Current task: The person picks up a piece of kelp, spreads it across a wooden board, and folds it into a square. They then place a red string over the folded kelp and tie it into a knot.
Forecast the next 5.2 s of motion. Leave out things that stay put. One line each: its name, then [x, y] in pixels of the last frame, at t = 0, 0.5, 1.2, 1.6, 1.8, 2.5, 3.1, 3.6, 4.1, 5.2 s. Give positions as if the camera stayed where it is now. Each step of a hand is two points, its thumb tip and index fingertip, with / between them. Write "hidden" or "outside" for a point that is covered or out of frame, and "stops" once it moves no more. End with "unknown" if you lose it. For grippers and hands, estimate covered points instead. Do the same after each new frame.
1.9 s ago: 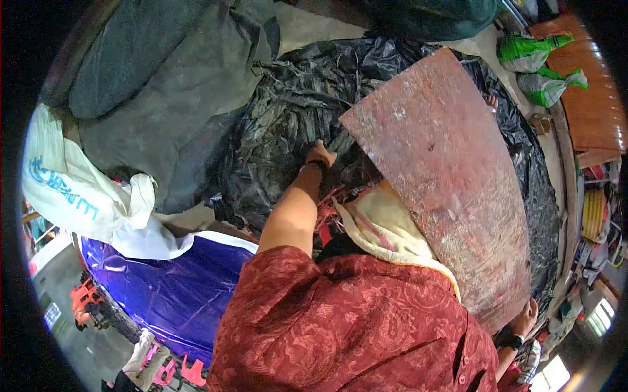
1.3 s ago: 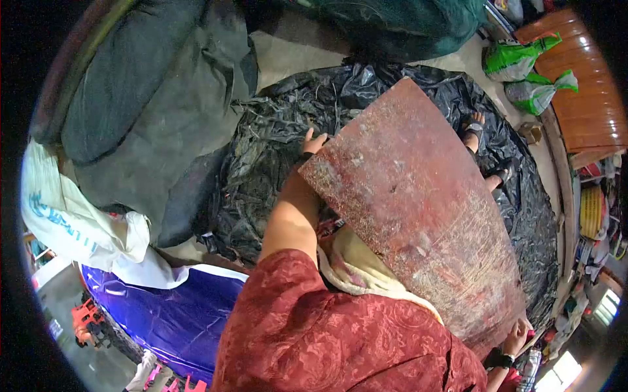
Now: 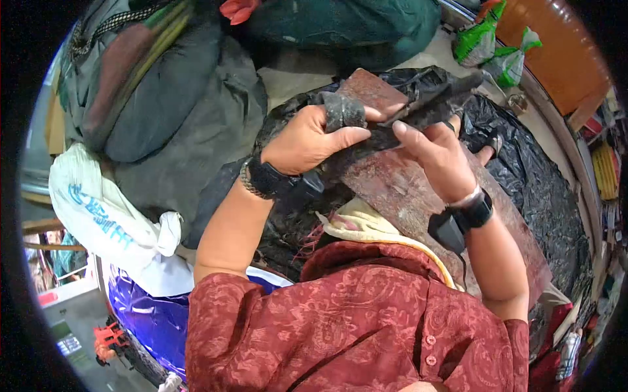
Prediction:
long dark green kelp strip: [383, 132] [369, 168] [439, 142] [433, 150] [443, 160] [428, 128] [335, 207] [345, 206] [264, 212] [265, 55]
left hand: [368, 131]/[380, 117] [276, 123]/[277, 126] [326, 182]/[328, 167] [281, 135]/[283, 125] [267, 122]/[268, 113] [220, 112]/[225, 105] [251, 222]/[250, 226] [286, 197]/[279, 192] [257, 174]/[255, 168] unknown
right hand: [395, 129]/[385, 119] [459, 137]/[451, 145] [540, 144]/[557, 118] [580, 204]/[579, 191] [574, 210]/[571, 202] [560, 180]/[555, 170] [371, 196]/[362, 181] [337, 199]/[327, 186] [330, 200]/[322, 184] [382, 125]/[374, 85]

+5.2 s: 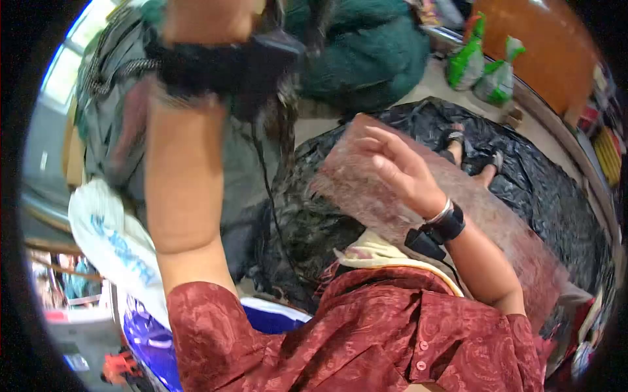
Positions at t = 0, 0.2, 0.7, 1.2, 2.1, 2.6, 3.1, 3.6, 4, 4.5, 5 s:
long dark green kelp strip: [283, 122] [511, 127] [495, 174] [511, 156] [524, 193] [530, 187] [521, 194] [514, 188] [517, 200] [523, 187] [501, 212]
left hand: outside [491, 121]/[510, 126] [386, 118]/[401, 112] [404, 34]/[416, 23] [513, 193]/[517, 191] [512, 188]/[509, 184] [514, 189]/[514, 183] [512, 170]/[515, 166] [512, 172]/[511, 182] [518, 190]/[518, 183] [487, 196]/[478, 201]
right hand: [376, 163]/[368, 130] [529, 131]/[494, 105] [559, 203]/[553, 190] [581, 220]/[577, 205] [534, 196]/[526, 178] [531, 187]/[532, 187] [529, 192]/[525, 181] [527, 194]/[522, 188] [540, 186]/[532, 182] [525, 190]/[526, 181] [523, 213]/[526, 201]

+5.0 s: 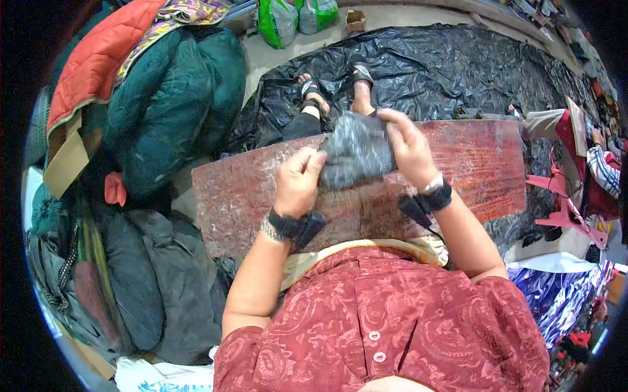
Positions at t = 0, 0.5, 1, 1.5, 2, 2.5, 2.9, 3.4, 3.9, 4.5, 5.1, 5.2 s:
long dark green kelp strip: [357, 152] [355, 178] [355, 170] [354, 162] [353, 188] [348, 195] [350, 189] [344, 181] [335, 183] stops
left hand: [323, 155]/[321, 165] [327, 184]/[323, 176] [326, 209]/[338, 184] [326, 197]/[335, 175] [327, 226]/[333, 221] [324, 234]/[326, 229] [350, 164]/[335, 159] [338, 213]/[339, 185] [339, 231]/[352, 205] [335, 230]/[349, 207] [314, 231]/[321, 219] [313, 229]/[319, 217]
right hand: [389, 127]/[382, 112] [388, 183]/[377, 174] [388, 195]/[376, 172] [380, 174]/[378, 138] [401, 199]/[387, 193] [381, 211]/[379, 207] [370, 195]/[377, 192] [368, 193]/[374, 190] [355, 169]/[360, 164] [383, 188]/[379, 168] [384, 209]/[371, 200] [379, 201]/[371, 195]

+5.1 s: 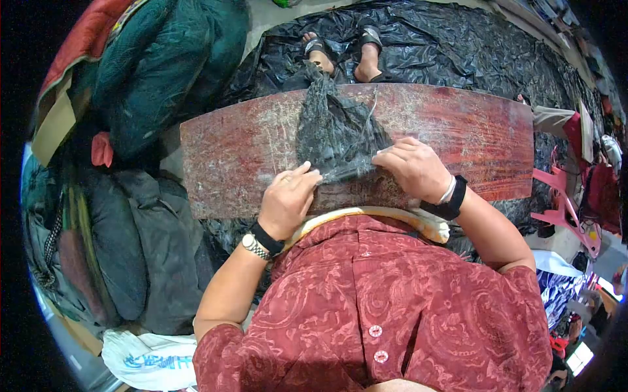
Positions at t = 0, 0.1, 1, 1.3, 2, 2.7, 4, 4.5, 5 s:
long dark green kelp strip: [339, 142] [338, 141] [353, 148] [359, 139] [346, 142] [354, 137] [357, 144] [346, 142] [344, 148]
left hand: [309, 190]/[318, 177] [309, 188]/[317, 175] [328, 172]/[323, 158] [364, 201]/[372, 155] [321, 183]/[332, 175] [348, 186]/[350, 146] [326, 151]/[324, 141] [338, 188]/[347, 157] [324, 184]/[336, 169]
right hand: [391, 171]/[377, 160] [386, 162]/[377, 154] [388, 148]/[392, 141] [392, 146]/[401, 136] [390, 167]/[377, 160] [396, 161]/[392, 148] [399, 154]/[397, 139] [374, 185]/[364, 163] [372, 177]/[368, 167]

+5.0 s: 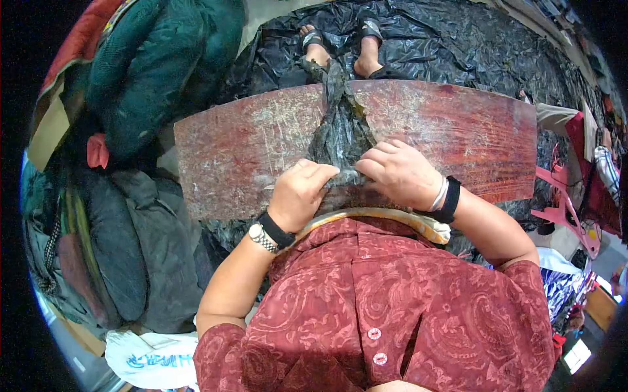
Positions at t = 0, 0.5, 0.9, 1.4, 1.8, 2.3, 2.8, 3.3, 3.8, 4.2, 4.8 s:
long dark green kelp strip: [343, 149] [349, 153] [345, 150] [345, 149] [343, 148] [344, 148] [342, 133] [338, 141] [342, 153] [345, 139] [339, 158]
left hand: [322, 187]/[335, 171] [324, 182]/[323, 168] [325, 181]/[328, 164] [320, 176]/[336, 159] [313, 183]/[320, 174] [309, 182]/[308, 172] [338, 192]/[345, 150] [314, 180]/[331, 157] [304, 192]/[314, 180] [327, 181]/[332, 146] [327, 202]/[332, 174]
right hand: [372, 180]/[369, 170] [378, 174]/[383, 161] [377, 175]/[374, 155] [374, 176]/[363, 164] [387, 174]/[378, 164] [382, 157]/[386, 141] [366, 180]/[354, 158] [375, 172]/[360, 156] [391, 172]/[381, 163] [378, 157]/[380, 129] [375, 187]/[359, 173]

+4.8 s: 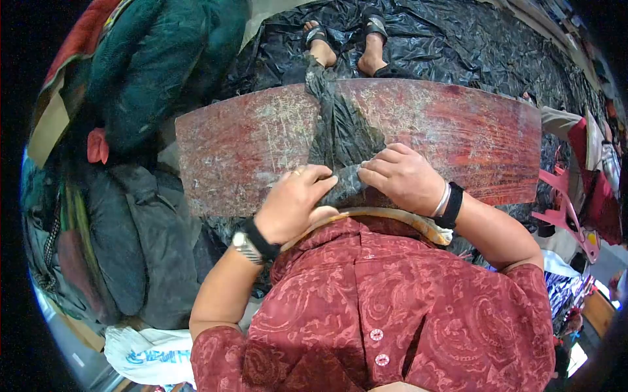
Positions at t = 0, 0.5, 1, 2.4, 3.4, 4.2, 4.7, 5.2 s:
long dark green kelp strip: [343, 157] [344, 156] [353, 141] [342, 165] [334, 146] [339, 162] [359, 151] [355, 144]
left hand: [331, 202]/[337, 174] [349, 77]/[344, 81] outside [302, 195]/[322, 183] [331, 191]/[339, 156] [337, 92]/[321, 89] [338, 102]/[338, 96] [345, 64]/[336, 58]
right hand: [379, 187]/[364, 173] [379, 189]/[366, 173] [379, 189]/[368, 175] [392, 181]/[379, 172] [366, 185]/[353, 160] [378, 142]/[383, 138] [348, 77]/[337, 90] [368, 82]/[361, 51]

